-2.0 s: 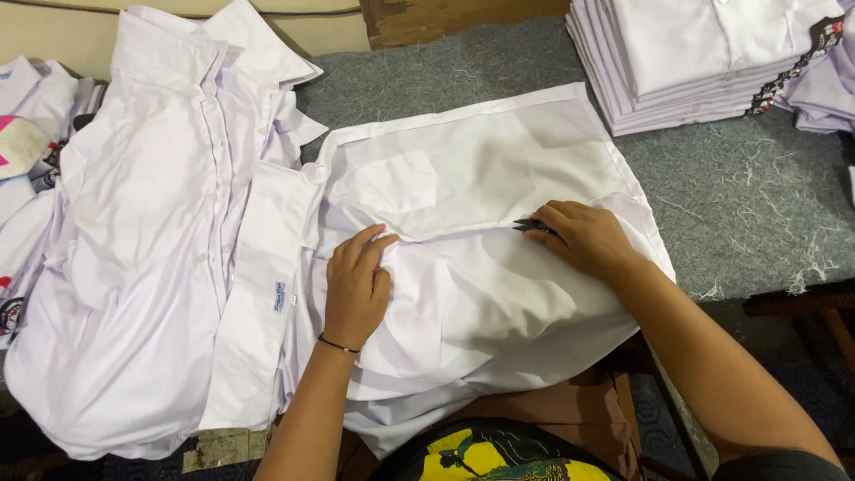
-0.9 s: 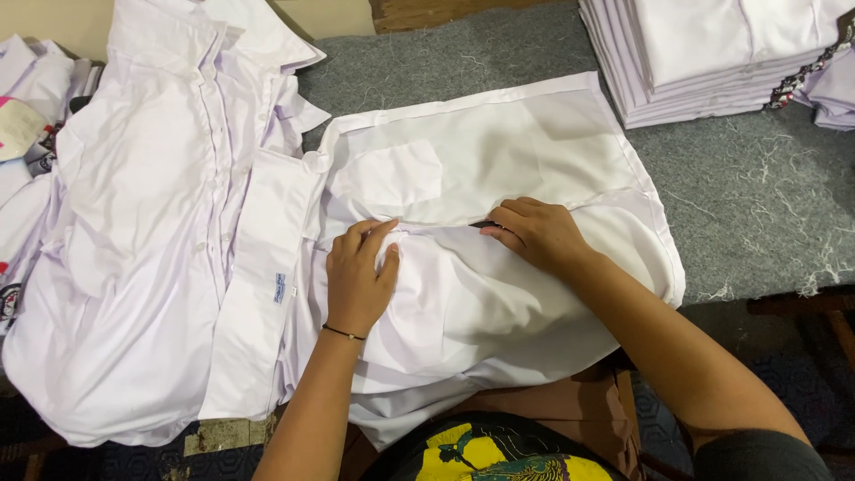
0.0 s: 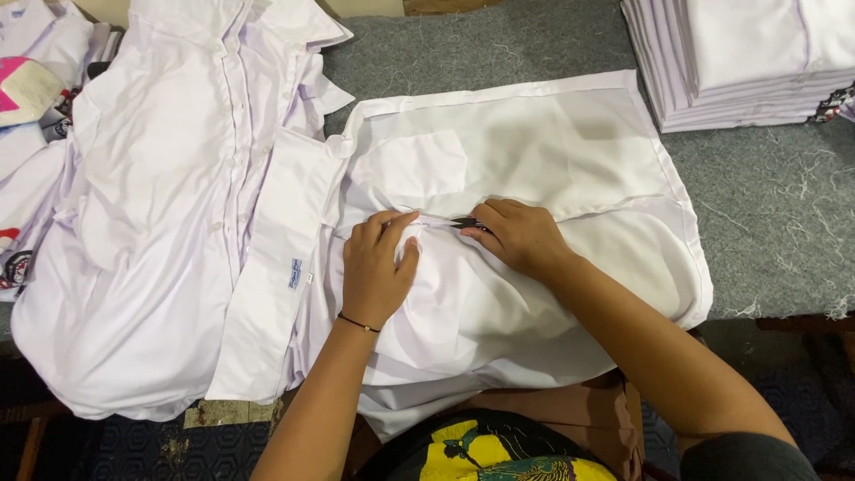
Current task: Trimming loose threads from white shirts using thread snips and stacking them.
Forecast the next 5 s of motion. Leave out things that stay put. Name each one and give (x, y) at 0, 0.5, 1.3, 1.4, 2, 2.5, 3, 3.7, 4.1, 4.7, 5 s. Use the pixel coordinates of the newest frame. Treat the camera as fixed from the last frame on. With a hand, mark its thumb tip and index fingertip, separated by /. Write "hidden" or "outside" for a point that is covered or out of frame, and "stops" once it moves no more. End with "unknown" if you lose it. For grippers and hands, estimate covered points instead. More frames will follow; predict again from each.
black and pink thread snips: (470, 223) (452, 218) (436, 210) (434, 210) (453, 207) (482, 212) (450, 220) (457, 189) (348, 223) (344, 224) (352, 223)
left hand: (410, 242)/(416, 216) (409, 241)/(403, 213) (410, 243)/(403, 220) (408, 241)/(402, 220) (410, 242)/(403, 224) (441, 266)/(443, 235) (414, 267)/(413, 236) (350, 234)/(311, 201) (339, 235)/(329, 215) stops
right hand: (467, 229)/(477, 217) (444, 226)/(455, 212) (430, 213)/(443, 208) (425, 213)/(441, 210) (440, 214)/(448, 199) (473, 219)/(472, 209) (443, 234)/(451, 225) (436, 200)/(452, 181) (343, 234)/(350, 214) (343, 231)/(349, 217) (346, 226)/(353, 217)

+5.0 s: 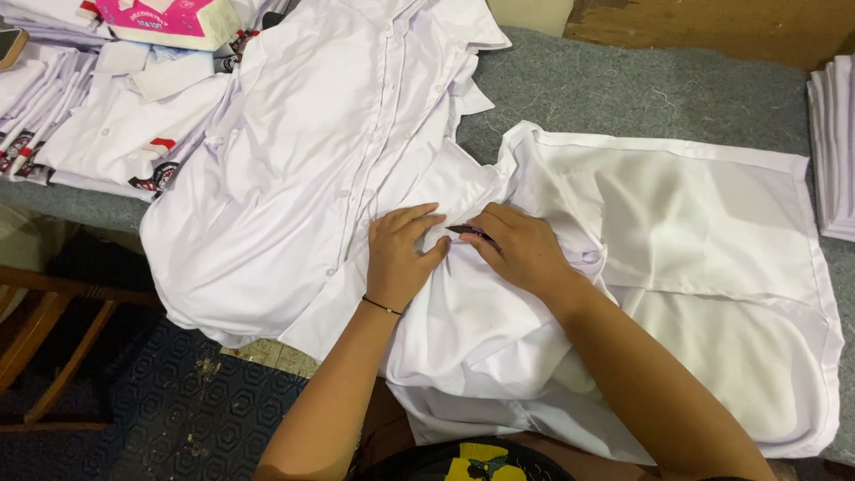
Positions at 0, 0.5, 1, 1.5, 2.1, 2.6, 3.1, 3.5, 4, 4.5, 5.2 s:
black and pink thread snips: (470, 231) (468, 232) (467, 226) (477, 223) (479, 226) (497, 208) stops
left hand: (445, 238)/(443, 219) (445, 239)/(443, 219) (446, 242)/(442, 224) (447, 240)/(439, 225) (446, 241)/(440, 226) (452, 240)/(442, 223) (466, 221)/(460, 204) (458, 216)/(453, 214) (465, 221)/(459, 204) (465, 218)/(458, 207) (462, 211)/(455, 212)
right hand: (464, 233)/(472, 226) (464, 233)/(470, 225) (463, 232)/(471, 217) (470, 225)/(478, 220) (468, 226)/(479, 223) (484, 206)/(486, 204) (489, 204)/(491, 201) (491, 203)/(493, 201) (489, 203)/(491, 200) (490, 208)/(494, 208) (490, 208)/(493, 209)

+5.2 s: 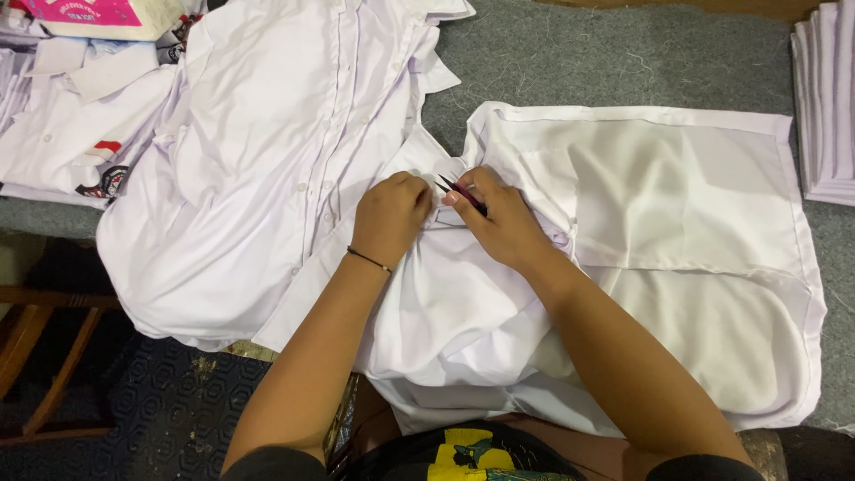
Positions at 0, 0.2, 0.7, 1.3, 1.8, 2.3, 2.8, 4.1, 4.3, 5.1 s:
white collared shirt: (564, 270) (563, 270) (562, 271) (559, 273) (559, 284) (585, 290) (585, 306) (582, 333) (582, 327) (572, 316)
black and pink thread snips: (462, 194) (462, 193) (462, 193) (474, 178) (517, 148) (549, 179) (449, 296) (435, 313) stops
left hand: (429, 197)/(423, 198) (422, 189)/(418, 193) (424, 195)/(419, 195) (368, 239)/(350, 207) (368, 278)/(363, 284) (405, 186)/(419, 185) (415, 230)/(421, 233) (419, 338)/(411, 325) (415, 334)/(404, 324) (410, 330)/(394, 319)
right hand: (454, 193)/(459, 193) (454, 194)/(460, 193) (453, 194)/(459, 193) (474, 172)/(471, 178) (514, 147)/(515, 156) (560, 179)/(553, 173) (444, 306)/(445, 284) (431, 325)/(438, 302) (429, 324)/(438, 304) (429, 318)/(440, 299)

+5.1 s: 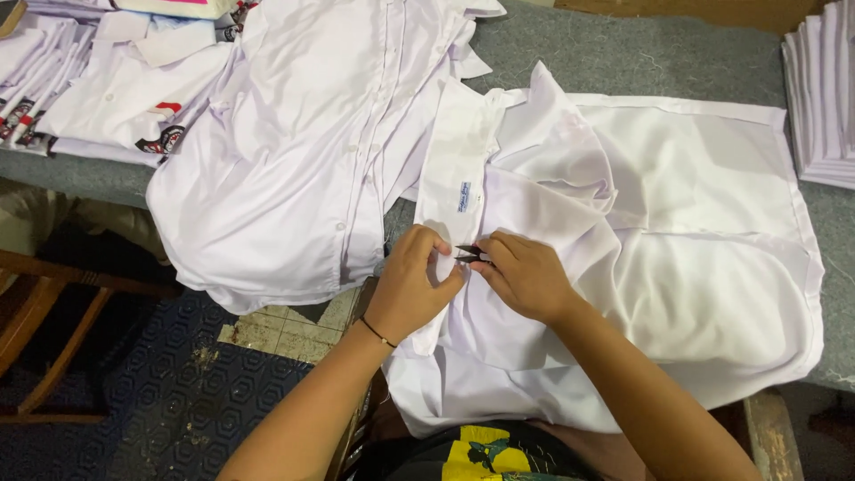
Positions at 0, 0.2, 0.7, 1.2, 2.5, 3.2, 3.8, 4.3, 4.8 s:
white collared shirt: (608, 254) (607, 249) (603, 241) (595, 219) (573, 215) (567, 215) (570, 218) (578, 220) (580, 223)
black and pink thread snips: (474, 254) (472, 254) (473, 253) (475, 251) (475, 255) (474, 256) (509, 255) (497, 239) (512, 232)
left hand: (457, 270)/(444, 257) (457, 269)/(445, 256) (457, 266)/(445, 254) (453, 264)/(444, 249) (453, 264)/(441, 249) (451, 281)/(433, 246) (417, 300)/(427, 291) (448, 264)/(462, 244) (447, 270)/(468, 248)
right hand: (473, 262)/(481, 248) (473, 262)/(481, 252) (474, 262)/(480, 248) (474, 257)/(477, 249) (471, 263)/(478, 248) (471, 265)/(478, 248) (492, 277)/(503, 241) (482, 238)/(468, 229) (491, 235)/(485, 216)

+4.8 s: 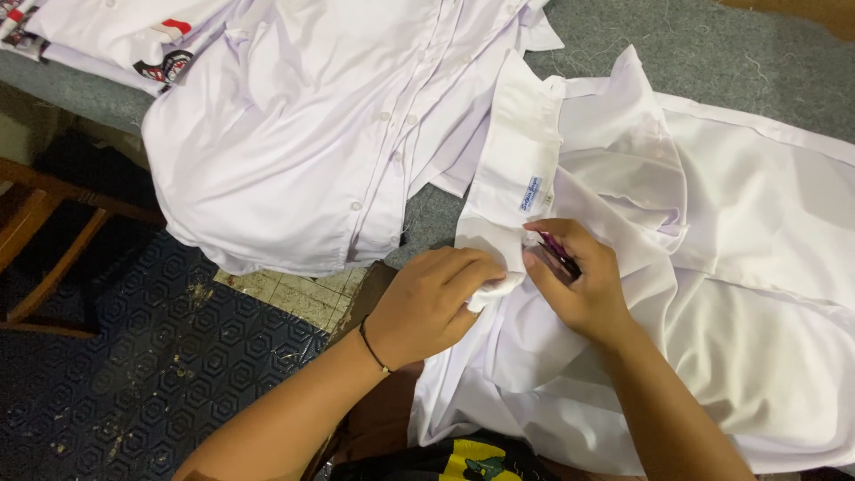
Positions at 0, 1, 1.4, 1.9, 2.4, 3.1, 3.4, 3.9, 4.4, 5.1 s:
black and pink thread snips: (556, 257) (553, 322) (532, 340) (551, 317) (546, 319) (540, 310) (523, 311) (516, 315) (516, 315) (528, 314)
left hand: (471, 290)/(502, 270) (490, 307)/(479, 297) (498, 299)/(471, 301) (489, 297)/(481, 294) (489, 295)/(484, 289) (484, 311)/(481, 295) (500, 308)/(486, 293) (500, 305)/(486, 292) (498, 309)/(485, 293) (495, 311)/(486, 294)
right hand: (530, 254)/(528, 231) (506, 338)/(527, 300) (501, 310)/(501, 307) (518, 317)/(517, 324) (500, 324)/(508, 306) (534, 318)/(536, 292) (518, 317)/(523, 298) (513, 315)/(516, 301) (509, 315)/(511, 304) (518, 316)/(519, 302)

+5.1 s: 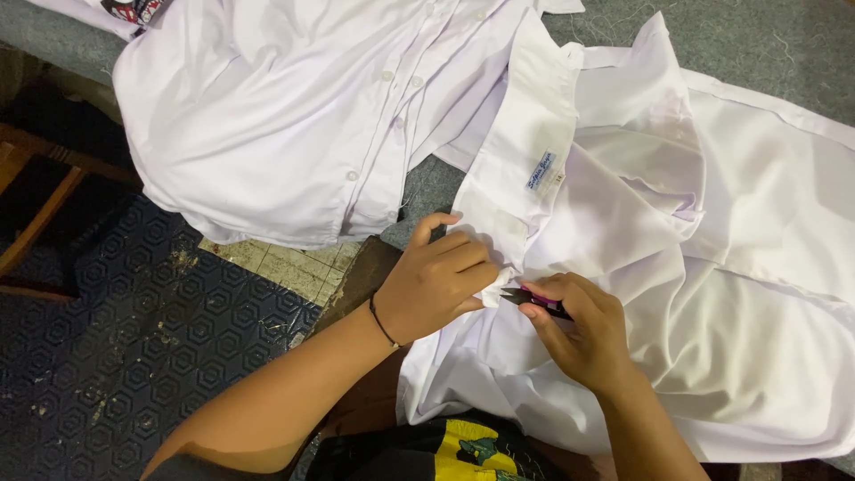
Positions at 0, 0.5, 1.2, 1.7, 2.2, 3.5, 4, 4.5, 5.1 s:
black and pink thread snips: (534, 299) (522, 301) (532, 302) (523, 304) (525, 304) (561, 297) (533, 298) (526, 299) (524, 298)
right hand: (523, 300)/(525, 286) (516, 302)/(523, 289) (524, 301)/(529, 293) (511, 309)/(526, 292) (514, 307)/(528, 294) (549, 297)/(551, 275) (522, 304)/(525, 279) (515, 302)/(521, 284) (516, 298)/(519, 285)

